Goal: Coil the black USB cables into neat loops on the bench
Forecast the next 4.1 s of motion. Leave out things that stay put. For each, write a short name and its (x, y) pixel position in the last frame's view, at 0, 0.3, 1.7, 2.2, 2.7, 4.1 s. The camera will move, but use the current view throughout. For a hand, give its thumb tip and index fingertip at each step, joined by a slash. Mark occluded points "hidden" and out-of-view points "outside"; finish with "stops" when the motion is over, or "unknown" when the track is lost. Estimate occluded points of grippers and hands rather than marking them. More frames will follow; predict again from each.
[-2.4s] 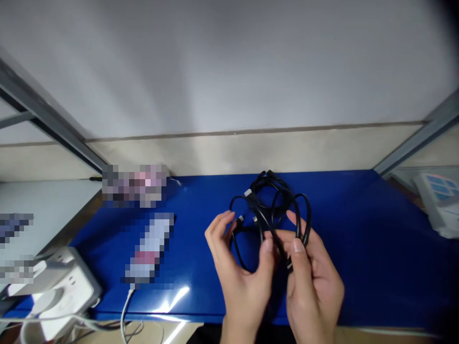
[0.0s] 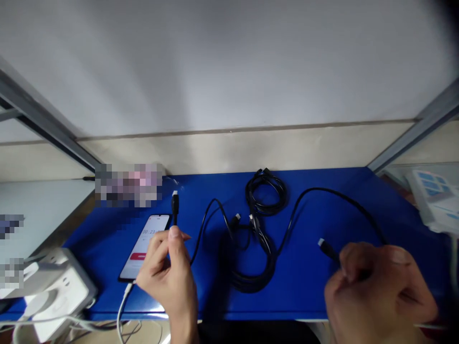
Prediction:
black USB cable: (271, 250) (268, 247) (264, 243) (255, 252) (259, 262) (272, 238)
right hand: (375, 242)/(364, 272) (354, 233)/(343, 242) (368, 252)/(377, 222) unknown

